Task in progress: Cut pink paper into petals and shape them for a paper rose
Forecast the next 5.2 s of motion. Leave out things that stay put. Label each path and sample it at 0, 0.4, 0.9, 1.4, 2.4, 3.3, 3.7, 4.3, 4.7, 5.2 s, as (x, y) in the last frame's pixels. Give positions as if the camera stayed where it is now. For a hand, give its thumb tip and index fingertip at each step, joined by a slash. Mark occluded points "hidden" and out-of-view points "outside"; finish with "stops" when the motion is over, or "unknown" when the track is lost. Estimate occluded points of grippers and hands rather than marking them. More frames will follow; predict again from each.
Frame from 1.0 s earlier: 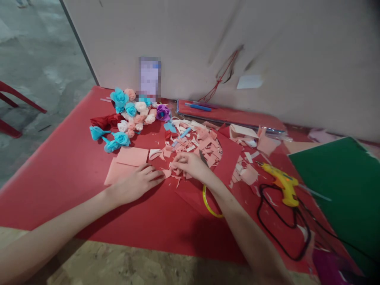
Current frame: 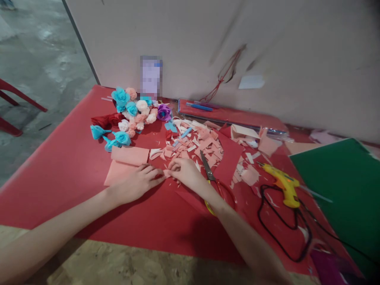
light blue pen: (183, 135) (183, 135) (183, 135) (183, 135) (183, 135) (186, 136) (184, 136) (152, 180) stops
left hand: (154, 181)/(166, 177) (154, 181)/(165, 177) (154, 182)/(166, 177) (153, 181)/(167, 178) (151, 180)/(164, 175) (152, 181)/(162, 176) (152, 179)/(164, 174) (148, 177)/(163, 156) (151, 178)/(165, 160) (150, 171)/(162, 156)
right hand: (165, 169)/(167, 171) (164, 169)/(166, 170) (163, 168)/(165, 169) (167, 169)/(170, 169) (173, 163)/(173, 165) (182, 135)/(181, 131) (188, 139)/(186, 134) (162, 169)/(159, 172) (163, 173)/(160, 174) (166, 174)/(162, 174)

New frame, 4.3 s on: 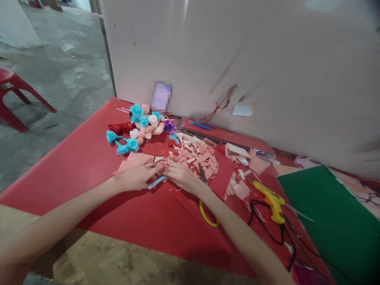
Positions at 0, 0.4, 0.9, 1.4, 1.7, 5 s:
light blue pen: (157, 183) (158, 184) (158, 184) (164, 179) (165, 180) (192, 176)
folded pink paper sheet: (134, 162) (134, 162) (134, 162) (134, 162) (134, 162) (215, 194)
left hand: (152, 180)/(167, 163) (155, 181)/(169, 167) (155, 174)/(167, 163) (159, 178)/(167, 170) (159, 178)/(168, 173) (187, 212)/(190, 201)
right hand: (166, 174)/(162, 177) (166, 178)/(163, 179) (169, 178)/(165, 179) (167, 183)/(165, 176) (165, 182)/(164, 176) (227, 193)/(219, 188)

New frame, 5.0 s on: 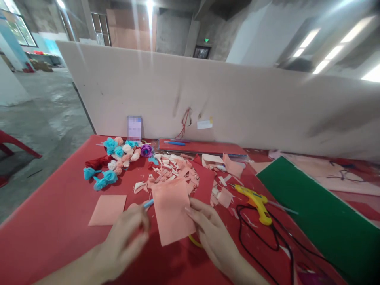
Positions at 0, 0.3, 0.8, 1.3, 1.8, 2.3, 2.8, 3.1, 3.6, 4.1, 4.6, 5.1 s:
scissors with yellow and red handles: (194, 236) (194, 236) (194, 236) (194, 236) (194, 236) (194, 236) (194, 236) (194, 236) (194, 236) (194, 236) (194, 236) (189, 204)
folded pink paper sheet: (173, 211) (167, 219) (166, 227) (169, 229) (169, 220) (160, 231) (166, 216) (167, 215) (169, 213) (166, 207) (155, 199) (152, 195)
left hand: (148, 237)/(155, 224) (158, 209)/(160, 215) (154, 211)/(160, 225) (153, 216)/(157, 245) (149, 221)/(160, 244) (168, 214)/(165, 225) (166, 212)/(154, 229) (165, 209)/(145, 226) (163, 215)/(172, 210) (163, 212)/(162, 188) (158, 205)/(160, 186) (156, 204)/(144, 167)
right hand: (183, 208)/(179, 204) (176, 210)/(176, 224) (184, 218)/(174, 224) (185, 218)/(186, 234) (178, 215)/(175, 210) (169, 217)/(159, 211) (177, 212)/(169, 198) (179, 210)/(172, 192) (179, 203)/(177, 186) (168, 215)/(172, 218) (183, 205)/(184, 208) (198, 218)/(195, 204)

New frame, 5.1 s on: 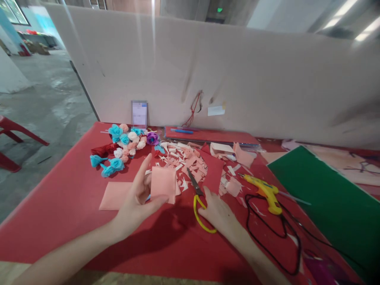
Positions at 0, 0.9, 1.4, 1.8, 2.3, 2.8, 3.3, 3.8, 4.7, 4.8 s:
scissors with yellow and red handles: (198, 193) (197, 191) (209, 192) (213, 188) (216, 186) (187, 212) (186, 213) (185, 210) (189, 214) (188, 214)
folded pink paper sheet: (163, 184) (153, 180) (176, 209) (181, 208) (174, 199) (159, 179) (163, 186) (163, 187) (166, 187) (167, 187)
left hand: (167, 194)/(152, 155) (160, 176)/(157, 177) (178, 213)/(185, 210) (175, 207)/(185, 205) (174, 207)/(177, 184) (162, 189)/(159, 166) (165, 194)/(167, 174) (167, 196)/(169, 175) (168, 198)/(160, 168) (170, 198)/(163, 171)
right hand: (205, 206)/(203, 192) (189, 203)/(186, 192) (183, 200)/(182, 193) (187, 197)/(188, 195) (195, 194)/(188, 192) (178, 215)/(174, 207) (178, 215)/(172, 210) (179, 212)/(173, 217) (180, 216)/(179, 227) (180, 216)/(179, 228)

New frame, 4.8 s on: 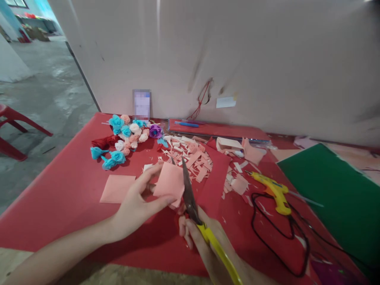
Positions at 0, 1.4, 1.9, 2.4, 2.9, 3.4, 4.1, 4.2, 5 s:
scissors with yellow and red handles: (195, 218) (194, 220) (196, 219) (191, 216) (192, 216) (196, 208) (210, 178) (214, 178) (211, 197)
folded pink paper sheet: (170, 184) (169, 188) (169, 184) (165, 183) (164, 189) (161, 180) (178, 193) (180, 195) (179, 217)
left hand: (173, 196)/(166, 166) (170, 202)/(169, 188) (169, 194)/(168, 182) (165, 195)/(166, 182) (161, 197)/(167, 187) (158, 184)/(163, 172) (164, 203)/(178, 202) (165, 205)/(186, 206) (181, 216)/(154, 209)
right hand: (183, 215)/(182, 226) (176, 217)/(175, 222) (184, 216)/(181, 222) (179, 216)/(176, 222) (179, 211)/(176, 213) (181, 208)/(179, 211) (187, 193)/(191, 193) (187, 193)/(194, 190) (187, 212)/(195, 195)

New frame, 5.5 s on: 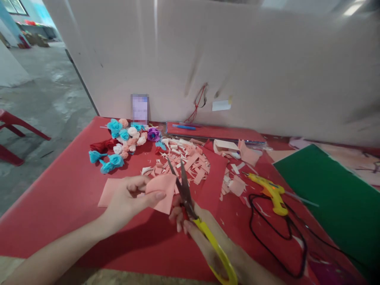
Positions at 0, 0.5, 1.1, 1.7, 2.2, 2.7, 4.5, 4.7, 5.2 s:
scissors with yellow and red handles: (191, 211) (188, 216) (189, 217) (191, 220) (192, 224) (192, 223) hidden (193, 214) (192, 216)
folded pink paper sheet: (161, 192) (161, 193) (162, 194) (165, 194) (166, 196) (162, 190) (153, 180) (155, 183) (159, 192)
left hand: (163, 191)/(146, 200) (161, 193)/(144, 205) (165, 193)/(146, 202) (168, 195)/(148, 203) (169, 198)/(149, 205) (164, 190)/(151, 196) (156, 180)/(148, 183) (158, 185)/(150, 186) (160, 195)/(153, 201)
right hand: (181, 218)/(174, 210) (179, 219)/(173, 218) (177, 216)/(177, 230) (179, 217)/(173, 227) (179, 224)/(176, 231) (179, 221)/(177, 229) unknown

